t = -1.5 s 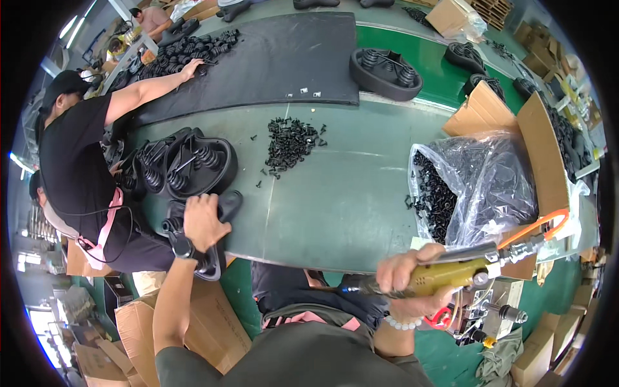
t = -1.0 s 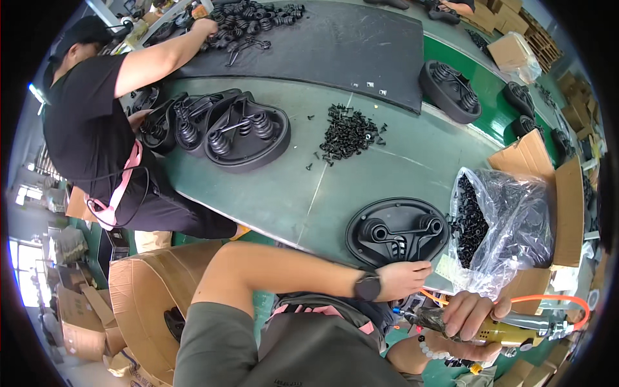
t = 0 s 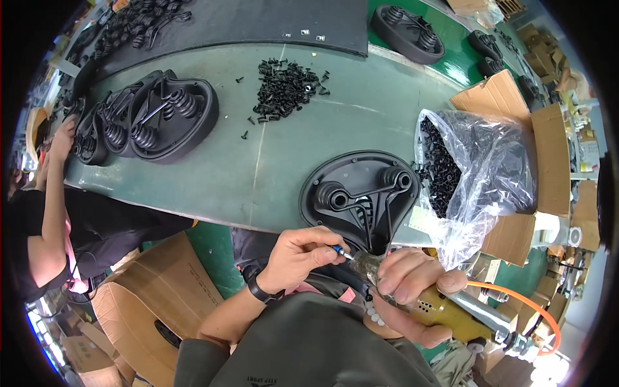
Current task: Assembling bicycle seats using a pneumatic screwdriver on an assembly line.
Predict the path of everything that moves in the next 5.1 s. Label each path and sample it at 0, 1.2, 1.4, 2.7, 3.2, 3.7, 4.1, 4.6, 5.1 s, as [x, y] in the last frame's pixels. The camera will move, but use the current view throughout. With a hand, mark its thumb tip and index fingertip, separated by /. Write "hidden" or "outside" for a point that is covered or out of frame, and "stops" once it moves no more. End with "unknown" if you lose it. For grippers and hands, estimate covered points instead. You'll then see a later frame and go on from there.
yellow pneumatic screwdriver: [437, 310] [431, 273] [417, 256] [378, 230] [377, 233] [377, 225] [428, 289] [452, 292] [477, 282]
black bicycle seat with springs: [361, 198] [364, 193] [362, 192] [355, 196] [365, 195] [367, 187] [356, 203] stops
left hand: [329, 248]/[339, 237] [344, 220]/[344, 186] [345, 217]/[345, 186] [339, 212]/[339, 174] [344, 212]/[346, 182] [343, 212]/[342, 182] [270, 172]/[260, 156] [336, 235]/[341, 221] [356, 189]/[351, 183]
right hand: [435, 352]/[452, 281] [424, 344]/[441, 226] [411, 327]/[428, 207] [385, 275]/[371, 181] [385, 287]/[376, 184] [378, 274]/[370, 196] [449, 340]/[426, 252] [464, 345]/[470, 260] [489, 329]/[497, 252]

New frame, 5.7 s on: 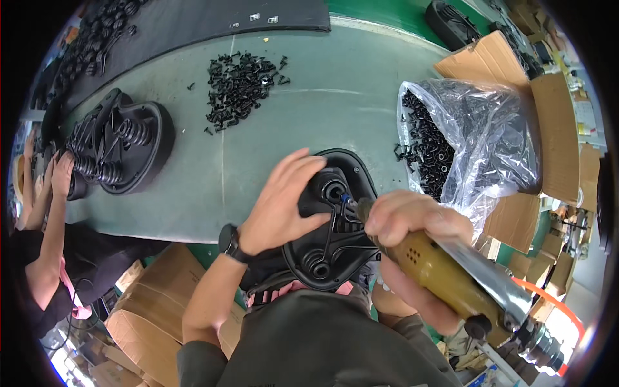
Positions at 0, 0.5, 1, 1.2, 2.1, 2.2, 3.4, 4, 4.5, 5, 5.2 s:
yellow pneumatic screwdriver: [440, 276] [390, 244] [384, 214] [432, 230] [447, 290] [437, 288] [391, 285] [437, 285] [441, 297] [423, 357] [406, 361]
black bicycle seat with springs: [331, 221] [321, 223] [314, 222] [317, 227] [430, 5] stops
black bicycle seat with springs: [135, 145] [135, 145] [135, 145] [135, 145] [135, 145] [135, 145] [135, 145] [139, 137] [194, 207] [311, 186] [304, 197]
left hand: [321, 200]/[320, 166] [332, 208]/[337, 173] [337, 205]/[339, 168] [333, 204]/[341, 174] [316, 188]/[317, 179] [333, 222]/[342, 211] [152, 211]/[165, 201] [145, 153]/[147, 178] [161, 240]/[161, 219] [270, 162]/[265, 139] [276, 235]/[250, 193]
right hand: [437, 344]/[442, 221] [389, 311]/[370, 184] [397, 277]/[358, 167] [441, 277]/[399, 180] [460, 328]/[450, 243] [456, 327]/[442, 242] [445, 302]/[386, 233] [469, 297]/[433, 252] [478, 314]/[445, 264] outside/[425, 337] outside/[422, 340]

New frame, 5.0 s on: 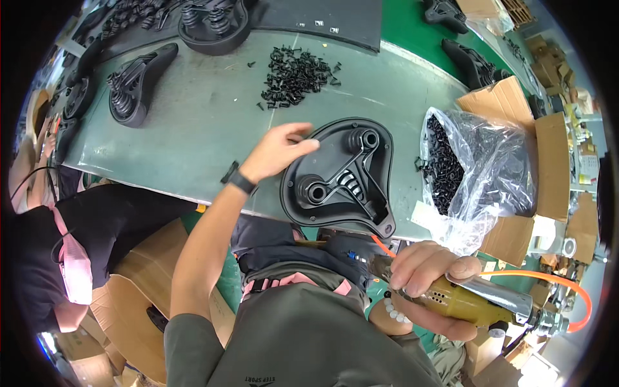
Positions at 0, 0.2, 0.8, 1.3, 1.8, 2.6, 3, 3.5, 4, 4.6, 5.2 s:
yellow pneumatic screwdriver: [457, 300] [446, 298] [354, 239] [336, 234] [333, 240] [330, 232] [332, 235] [344, 258] [358, 274] [409, 280] [433, 283]
left hand: [313, 145]/[309, 127] [310, 206]/[298, 160] [324, 214]/[318, 174] [319, 208]/[320, 175] [318, 211]/[319, 181] [323, 207]/[320, 176] [312, 263]/[298, 170] [363, 266]/[354, 201] [397, 330]/[416, 257] [257, 197]/[246, 186] [255, 131]/[255, 117]
right hand: [469, 347]/[464, 267] [454, 355]/[468, 254] [335, 283]/[344, 187] [345, 292]/[336, 183] [350, 306]/[322, 191] [345, 296]/[319, 182] [328, 275]/[335, 185] [319, 296]/[314, 204] [337, 336]/[340, 232] [431, 344]/[427, 243] [453, 339]/[453, 242]

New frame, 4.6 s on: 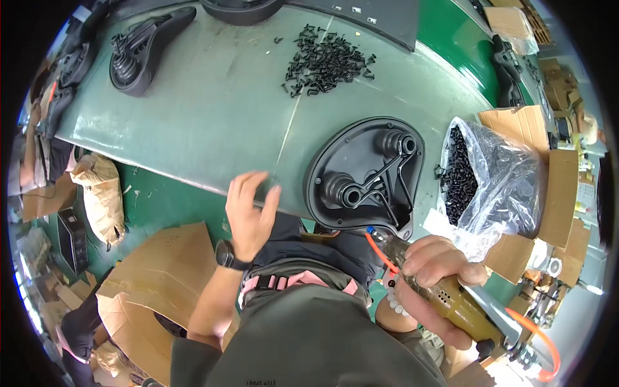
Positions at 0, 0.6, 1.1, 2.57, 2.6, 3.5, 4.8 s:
yellow pneumatic screwdriver: [450, 300] [467, 303] [464, 299] [427, 254] [417, 245] [396, 240] [472, 287]
left hand: [274, 189]/[264, 176] [279, 114]/[281, 99] [339, 224]/[352, 222] [351, 209]/[345, 170] [351, 209]/[346, 171] [346, 213]/[352, 178] [350, 241]/[361, 231]
right hand: [456, 356]/[477, 270] [473, 352]/[493, 269] [473, 348]/[497, 267] [399, 300]/[420, 201] [401, 306]/[409, 197] [394, 296]/[383, 187] [497, 339]/[501, 249]

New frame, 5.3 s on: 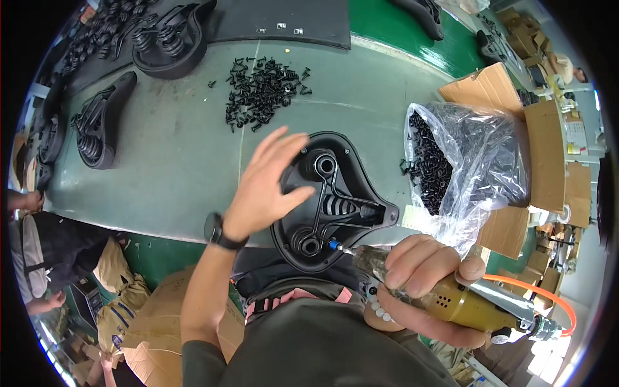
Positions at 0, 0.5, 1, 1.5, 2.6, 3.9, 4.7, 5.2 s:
yellow pneumatic screwdriver: [453, 300] [430, 251] [419, 222] [377, 191] [460, 259] [461, 305] [446, 309] [463, 311]
black bicycle seat with springs: [329, 201] [322, 217] [325, 214] [323, 215] [450, 43] stops
black bicycle seat with springs: [170, 42] [170, 42] [170, 42] [170, 42] [163, 37] [345, 202] stops
left hand: [307, 183]/[305, 141] [312, 205]/[312, 166] [315, 200]/[312, 166] [314, 200]/[312, 167] [161, 67]/[149, 87] [268, 123]/[261, 117] [311, 247]/[321, 248] [324, 256]/[307, 207]
right hand: [469, 356]/[481, 265] [443, 325]/[432, 189] [434, 300]/[416, 158] [362, 253]/[343, 158] [481, 282]/[450, 226] [470, 339]/[444, 283] [466, 350]/[471, 279] [475, 363]/[488, 286]

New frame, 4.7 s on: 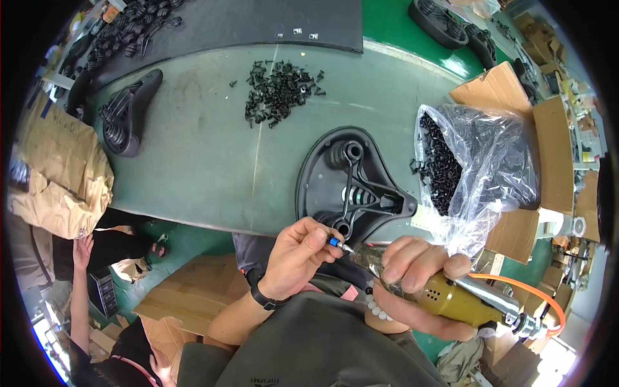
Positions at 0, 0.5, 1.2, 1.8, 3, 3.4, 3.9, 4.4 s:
yellow pneumatic screwdriver: [440, 296] [458, 301] [432, 293] [378, 272] [436, 300] [431, 304] [433, 300] [463, 268]
black bicycle seat with springs: [350, 189] [350, 189] [351, 189] [344, 190] [353, 196] [353, 196] [353, 196] [350, 215]
left hand: [317, 231]/[326, 233] [331, 246]/[317, 196] [341, 241]/[330, 219] [345, 244]/[332, 202] [276, 127]/[273, 121] [288, 191]/[286, 189] [314, 240]/[331, 241] [330, 208]/[334, 172]
right hand: [461, 346]/[464, 262] [471, 362]/[483, 271] [440, 352]/[424, 256] [377, 324]/[354, 231] [469, 345]/[438, 267] [456, 353]/[441, 271] [456, 350]/[455, 270] [486, 327]/[491, 222]

